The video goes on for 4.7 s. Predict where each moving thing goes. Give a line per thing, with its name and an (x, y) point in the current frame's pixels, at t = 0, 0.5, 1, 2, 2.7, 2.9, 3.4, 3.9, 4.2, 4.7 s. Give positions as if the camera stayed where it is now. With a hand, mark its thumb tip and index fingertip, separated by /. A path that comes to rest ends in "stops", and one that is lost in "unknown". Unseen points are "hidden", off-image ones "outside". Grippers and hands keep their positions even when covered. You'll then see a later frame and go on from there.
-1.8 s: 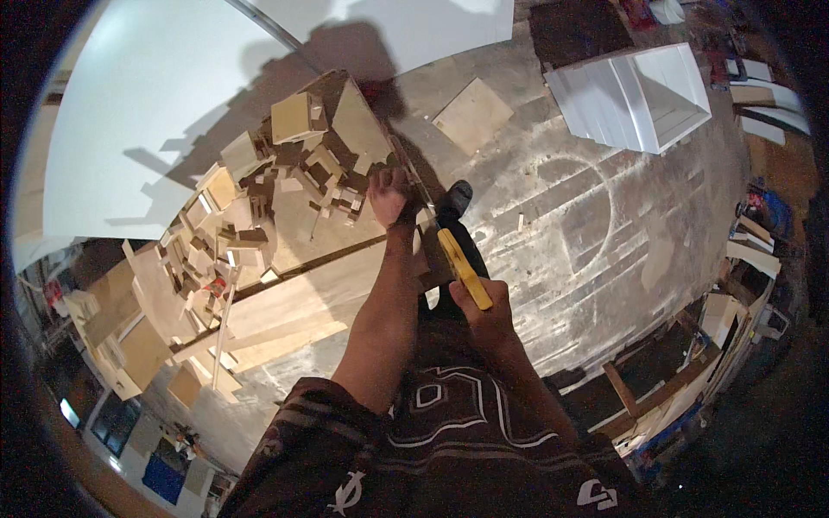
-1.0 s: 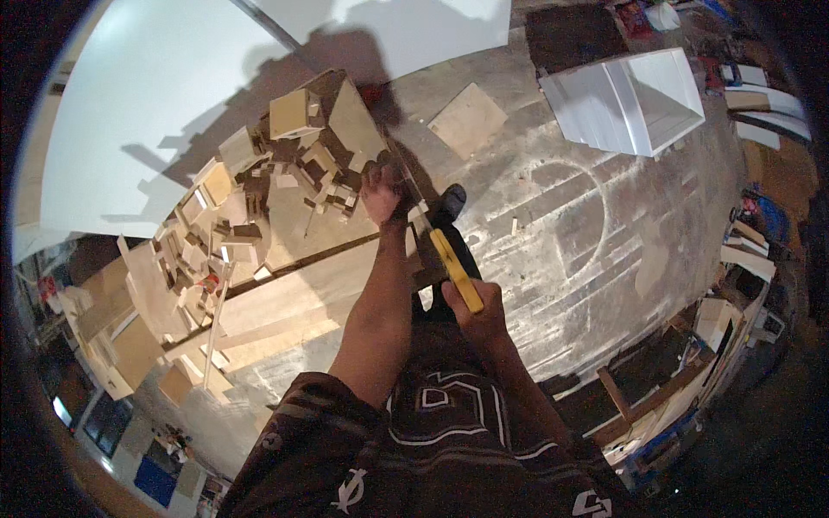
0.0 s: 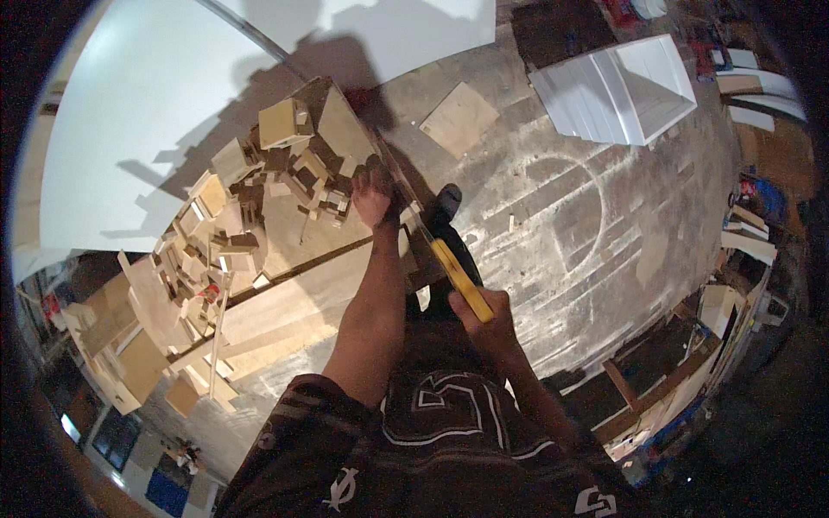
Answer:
hand saw with yellow handle: (434, 242) (415, 215) (433, 237) (429, 230) (437, 237) (419, 219) (440, 241) (421, 215) (428, 224) (424, 234)
right hand: (450, 286)/(459, 303) (437, 270)/(447, 289) (444, 286)/(457, 303) (446, 281)/(458, 300) (451, 280)/(462, 298) (438, 274)/(450, 290) (460, 290)/(472, 312) (437, 273)/(448, 290) (442, 267)/(453, 285) (439, 284)/(452, 299)

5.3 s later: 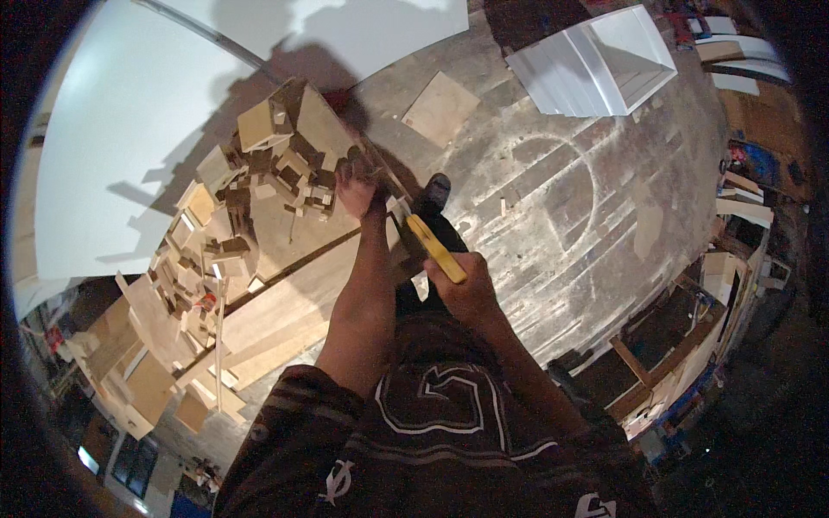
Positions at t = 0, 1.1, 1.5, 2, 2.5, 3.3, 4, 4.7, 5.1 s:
hand saw with yellow handle: (409, 216) (432, 238) (455, 203) (482, 185) (483, 172) (486, 203) (227, 441) (233, 391) (214, 382)
small square plywood assembly: (373, 177) (368, 180) (371, 177) (384, 188) (371, 195) (344, 229) (217, 447) (249, 423) (232, 399)
left hand: (381, 167)/(362, 158) (365, 178)/(349, 168) (372, 170)/(361, 161) (390, 183)/(374, 164) (384, 196)/(365, 176) (323, 227)/(326, 225) (231, 456)/(215, 444) (252, 432)/(252, 424) (225, 405)/(230, 397)
right hand: (427, 261)/(439, 273) (446, 280)/(460, 296) (464, 238)/(472, 256) (485, 204)/(494, 224) (487, 190)/(498, 208) (498, 207)/(500, 222) (322, 403)/(338, 381) (264, 335)/(278, 349) (237, 336)/(243, 344)

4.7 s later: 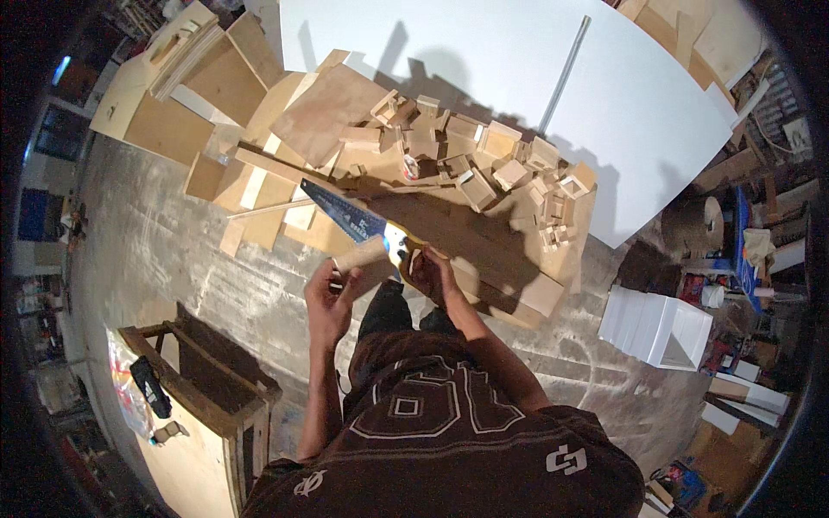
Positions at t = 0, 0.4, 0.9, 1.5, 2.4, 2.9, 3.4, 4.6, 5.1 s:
hand saw with yellow handle: (369, 229) (324, 200) (333, 191) (334, 191) (334, 191) (334, 191) (334, 191) hidden hidden
small square plywood assembly: (364, 263) (350, 230) (307, 189) (298, 190) (319, 214) (262, 209) (221, 226) (327, 206) (423, 225)
long plywood plank: (486, 265) (486, 265) (486, 265) (472, 257) (486, 274) (413, 237) (316, 198) (316, 182) (316, 182)
small folded sandpaper: hidden hidden hidden hidden hidden (436, 218) (436, 218) (444, 215) (489, 230)
left hand: (358, 272)/(355, 268) (337, 223)/(344, 227) (303, 191)/(306, 186) (293, 190)/(296, 183) (313, 214)/(314, 207) (248, 210)/(250, 204) (208, 231)/(206, 214) (322, 210)/(323, 201) (421, 229)/(422, 216)
right hand: (428, 242)/(416, 262) (379, 212)/(370, 222) (373, 213)/(390, 214) (449, 278)/(479, 233) (475, 290)/(502, 253) (399, 266)/(426, 226) (289, 199)/(304, 173) (441, 221)/(453, 224) (478, 239)/(487, 236)

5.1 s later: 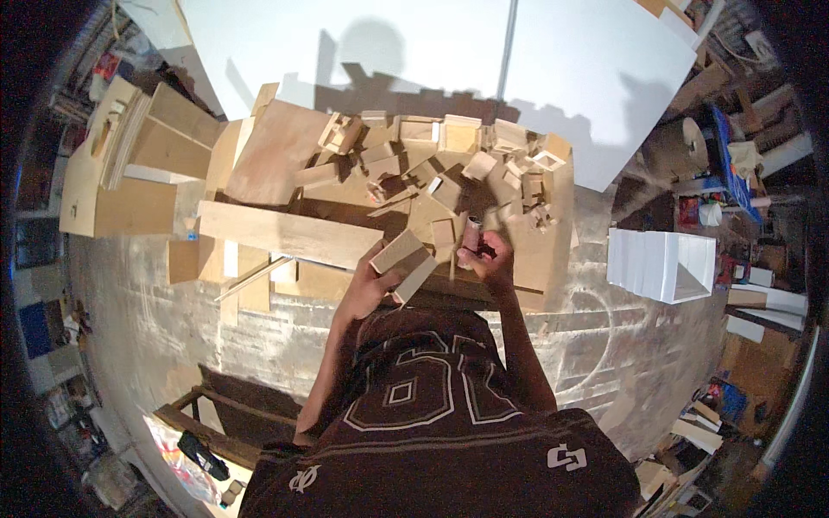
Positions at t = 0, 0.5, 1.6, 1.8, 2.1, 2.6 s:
small square plywood assembly: (404, 263) (475, 260) (501, 271) (492, 258) (498, 245) (484, 248)
small folded sandpaper: (471, 237) (505, 259) (533, 268) (529, 284) (527, 293) (520, 290)
left hand: (403, 268)/(400, 252) (471, 239)/(485, 245) (494, 233)/(521, 261) (489, 232)/(501, 235) (501, 252)/(496, 211) (483, 244)/(482, 216)
right hand: (463, 249)/(472, 242) (494, 264)/(501, 256) (536, 285)/(537, 272) (528, 294)/(531, 279) (510, 296)/(515, 291) (499, 290)/(501, 289)

